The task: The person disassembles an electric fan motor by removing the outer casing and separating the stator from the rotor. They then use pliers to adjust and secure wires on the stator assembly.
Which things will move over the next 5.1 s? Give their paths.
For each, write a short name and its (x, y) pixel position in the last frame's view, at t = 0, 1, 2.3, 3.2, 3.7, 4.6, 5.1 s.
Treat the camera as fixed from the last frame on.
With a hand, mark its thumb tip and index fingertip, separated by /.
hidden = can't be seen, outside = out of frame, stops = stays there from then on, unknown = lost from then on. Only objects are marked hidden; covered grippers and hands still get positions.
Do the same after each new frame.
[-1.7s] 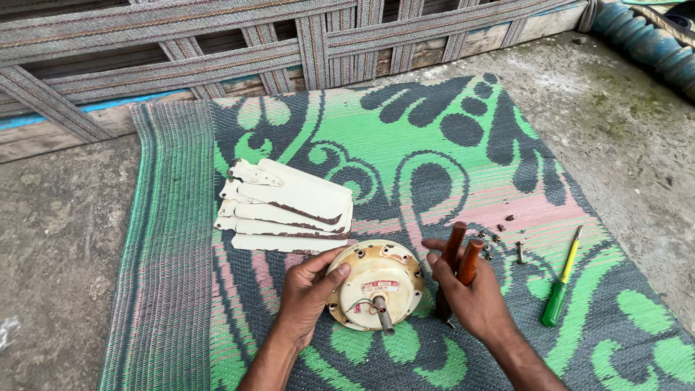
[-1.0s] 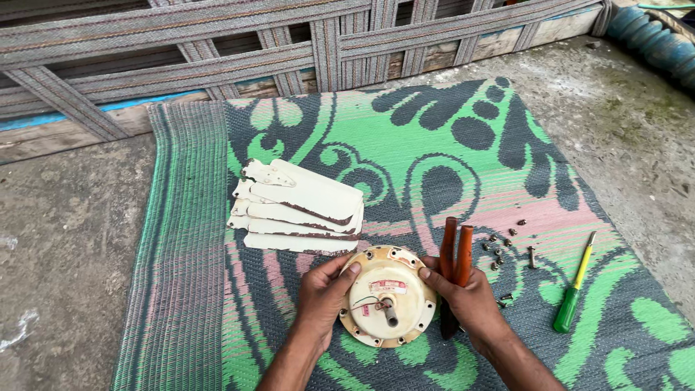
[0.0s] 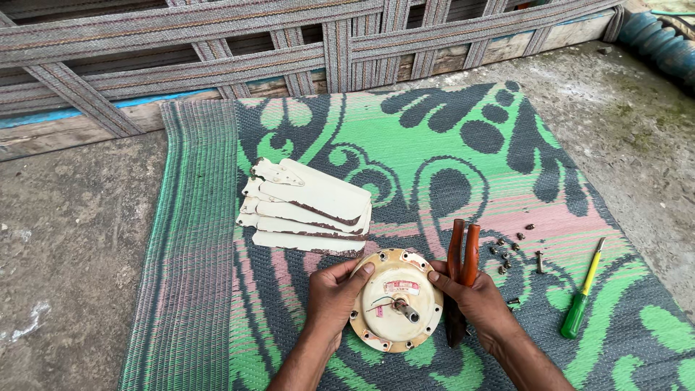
cream round fan motor: (395, 300) (397, 294) (393, 278) (387, 272) stops
red-handled pliers: (460, 278) (465, 275) (476, 277) (484, 302) (453, 282) (439, 281) (439, 316)
left hand: (370, 269)/(372, 262) (371, 268)/(372, 255) (391, 268)/(384, 249) (375, 256)/(370, 239) stops
right hand: (432, 277)/(430, 271) (436, 272)/(435, 264) (448, 292)/(462, 264) (501, 329)/(510, 301) (469, 314)/(482, 280) (454, 309)/(464, 276) (453, 343)/(461, 297)

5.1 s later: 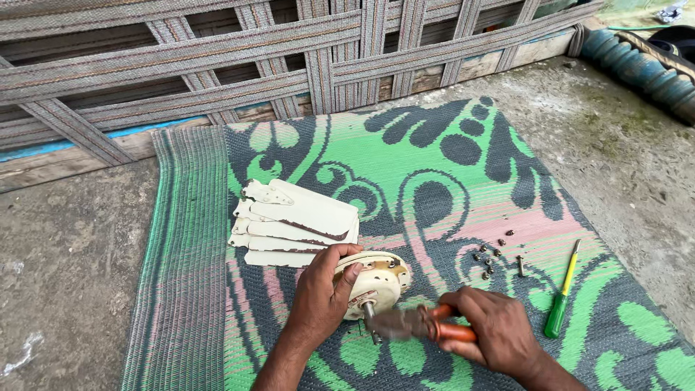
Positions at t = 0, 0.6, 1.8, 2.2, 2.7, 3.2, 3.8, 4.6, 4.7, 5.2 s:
cream round fan motor: (371, 285) (370, 284) (371, 331) (375, 324) (381, 301) (384, 294) (380, 286) (362, 279) stops
red-handled pliers: (426, 324) (461, 254) (409, 254) (409, 254) (409, 254) (404, 251) (421, 241) (406, 261) stops
left hand: (359, 264)/(355, 252) (356, 265)/(354, 253) (341, 296)/(352, 309) (339, 299)/(344, 317) (394, 320)/(379, 276) (401, 324)/(380, 267) (395, 314)/(370, 262) (375, 287)/(342, 251) stops
right hand: (439, 348)/(445, 303) (467, 277)/(479, 269) (412, 300)/(410, 317) (417, 302)/(406, 303) (419, 283)/(418, 294) (432, 276)/(440, 255) (446, 256)/(427, 256) (435, 300)/(424, 246) (435, 295)/(421, 239) (430, 300)/(416, 246)

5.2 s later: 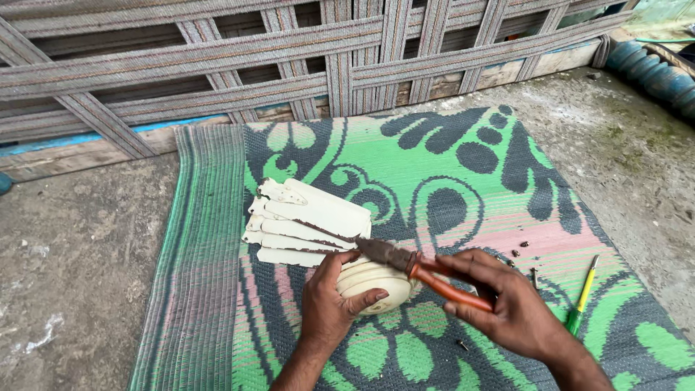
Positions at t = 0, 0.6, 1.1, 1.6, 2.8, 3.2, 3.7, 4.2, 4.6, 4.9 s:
cream round fan motor: (374, 285) (391, 301) (405, 339) (404, 348) (394, 326) (392, 328) (391, 327) (391, 327) (391, 327) (383, 326)
red-handled pliers: (418, 266) (442, 258) stops
left hand: (388, 294)/(357, 256) (412, 340)/(381, 282) (422, 387)/(408, 328) (398, 366)/(386, 302) (410, 368)/(393, 275) (405, 374)/(393, 280) (403, 375)/(397, 278) (403, 374)/(397, 279) (404, 376)/(397, 278) (366, 286)/(357, 268)
right hand: (443, 310)/(431, 254) (444, 279)/(437, 293) (426, 305)/(412, 308) (421, 304)/(414, 306) (438, 288)/(418, 284) (435, 285)/(415, 286) (431, 298)/(421, 304) (430, 291)/(419, 308) (421, 301)/(414, 304) (420, 303)/(413, 305)

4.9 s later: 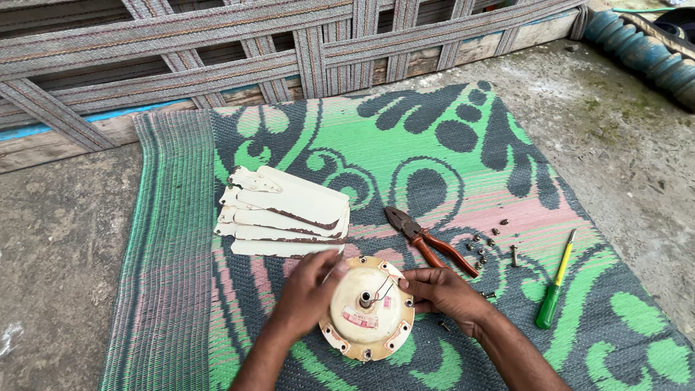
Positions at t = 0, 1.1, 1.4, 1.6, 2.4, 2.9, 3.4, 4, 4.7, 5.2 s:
small metal bolt: (444, 326) (444, 326) (444, 326) (444, 326) (409, 299) (410, 300) (409, 302) hidden hidden hidden
left hand: (346, 270)/(337, 252) (332, 273)/(334, 286) (330, 274)/(334, 283) (327, 269)/(330, 288) stops
right hand: (402, 283)/(396, 285) (403, 283)/(397, 281) (415, 277)/(412, 277) (436, 308)/(442, 301) (415, 303)/(409, 296) (418, 308)/(412, 298) (415, 310)/(410, 296) stops

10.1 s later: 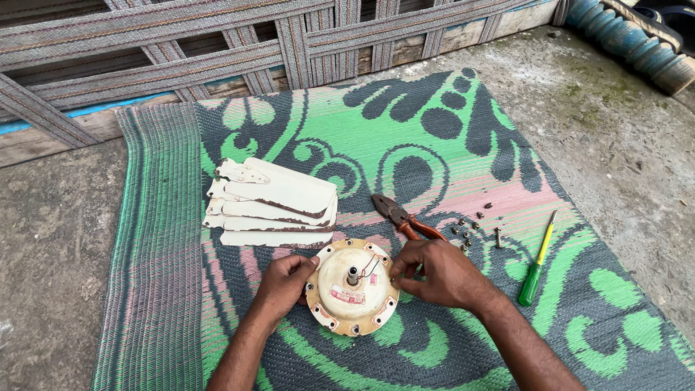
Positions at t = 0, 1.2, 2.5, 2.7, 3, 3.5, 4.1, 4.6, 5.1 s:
right hand: (396, 287)/(397, 278) (399, 285)/(401, 279) (399, 288)/(396, 276) (397, 286)/(399, 280) (396, 288)/(397, 274) (400, 287)/(398, 280) (399, 286)/(399, 279) (396, 280)/(404, 278) (401, 275)/(397, 263)

